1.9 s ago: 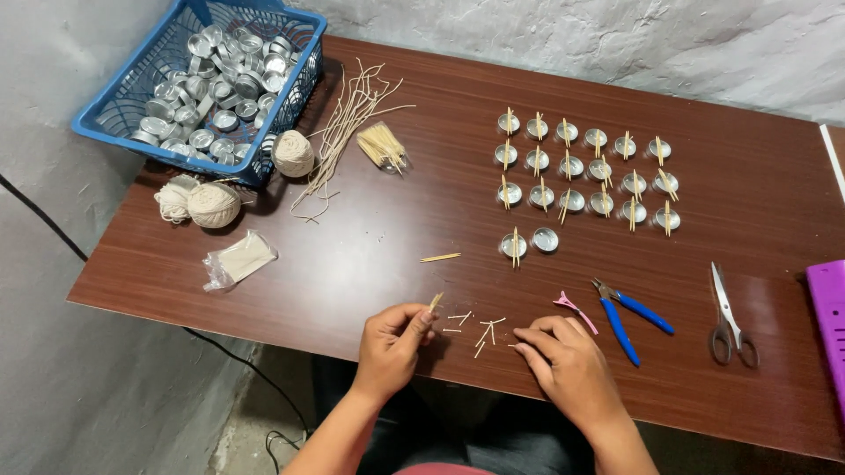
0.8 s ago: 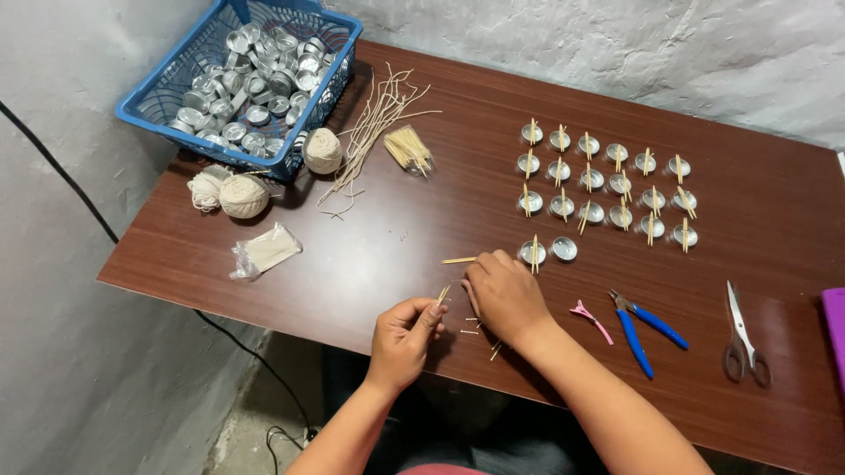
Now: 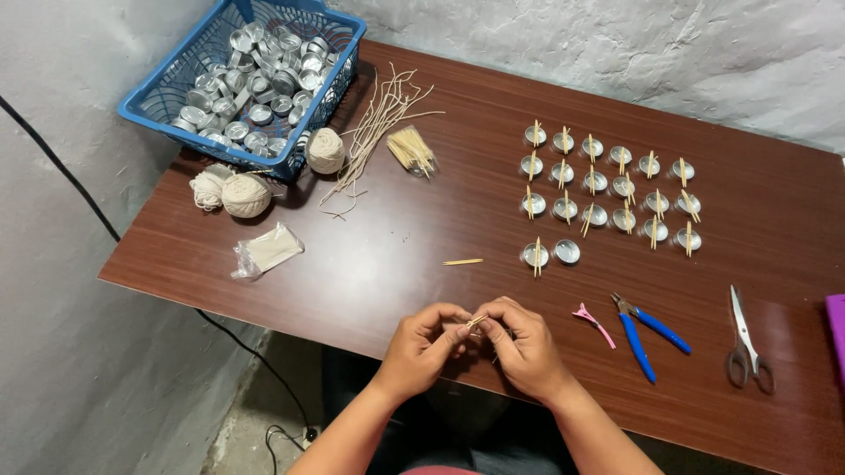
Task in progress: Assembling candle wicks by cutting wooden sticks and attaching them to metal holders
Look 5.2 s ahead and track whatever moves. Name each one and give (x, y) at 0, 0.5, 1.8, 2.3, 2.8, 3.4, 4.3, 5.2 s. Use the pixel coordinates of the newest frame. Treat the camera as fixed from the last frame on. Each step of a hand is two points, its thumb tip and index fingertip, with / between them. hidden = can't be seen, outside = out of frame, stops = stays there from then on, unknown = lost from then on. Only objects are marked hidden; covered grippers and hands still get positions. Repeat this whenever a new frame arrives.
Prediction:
pair of thin wooden sticks: (475, 321) (474, 319) (500, 351) (485, 335) (480, 336) (474, 337) hidden (484, 321)
short white wick piece: hidden hidden (492, 357) (478, 341) hidden hidden hidden (477, 333)
left hand: (467, 329)/(471, 322) (463, 327)/(472, 317) (473, 353)/(493, 350) (469, 337)/(478, 334) (466, 333)/(475, 334) (468, 335)/(475, 335) (469, 334)/(475, 339) (471, 329)/(470, 324)
right hand: (482, 319)/(473, 325) (480, 319)/(473, 326) (492, 342)/(498, 350) (484, 339)/(482, 344) (485, 343)/(478, 329) (480, 341)/(479, 329) (475, 343)/(475, 332) (498, 344)/(501, 320)

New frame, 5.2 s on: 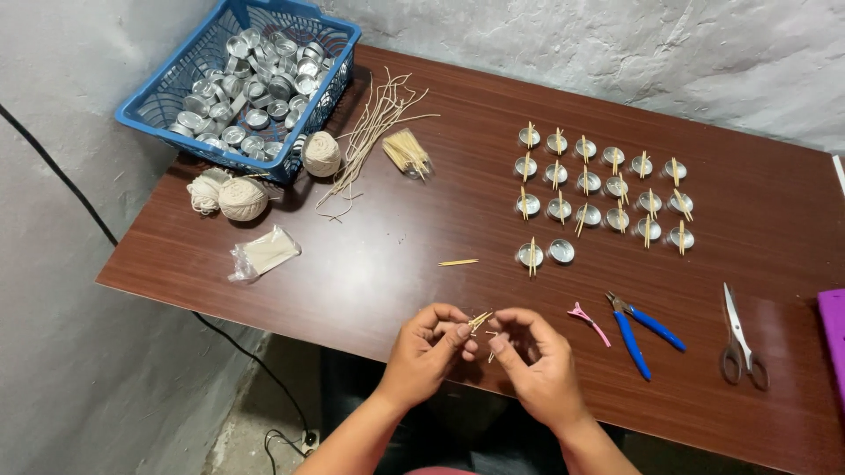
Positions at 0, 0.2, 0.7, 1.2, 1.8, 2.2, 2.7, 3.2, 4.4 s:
pair of thin wooden sticks: (479, 319) (488, 339) (488, 347) (495, 361) (506, 379) (507, 394) (519, 425) (525, 429) (500, 382)
short white wick piece: (473, 331) (484, 347) (486, 359) (488, 372) (495, 388) (498, 401) (507, 419) hidden hidden
left hand: (466, 327)/(466, 323) (479, 345)/(477, 347) (476, 353)/(475, 358) (481, 361)/(482, 369) (492, 377)/(490, 385) (494, 391)/(488, 398) (503, 414)/(508, 420) (510, 421)/(513, 424) (486, 387)/(484, 388)
right hand: (493, 342)/(496, 318) (486, 355)/(486, 341) (485, 360)/(481, 356) (492, 372)/(487, 361) (503, 382)/(499, 377) (510, 401)/(498, 392) (517, 427)/(512, 421) (526, 430)/(518, 428) (497, 386)/(496, 389)

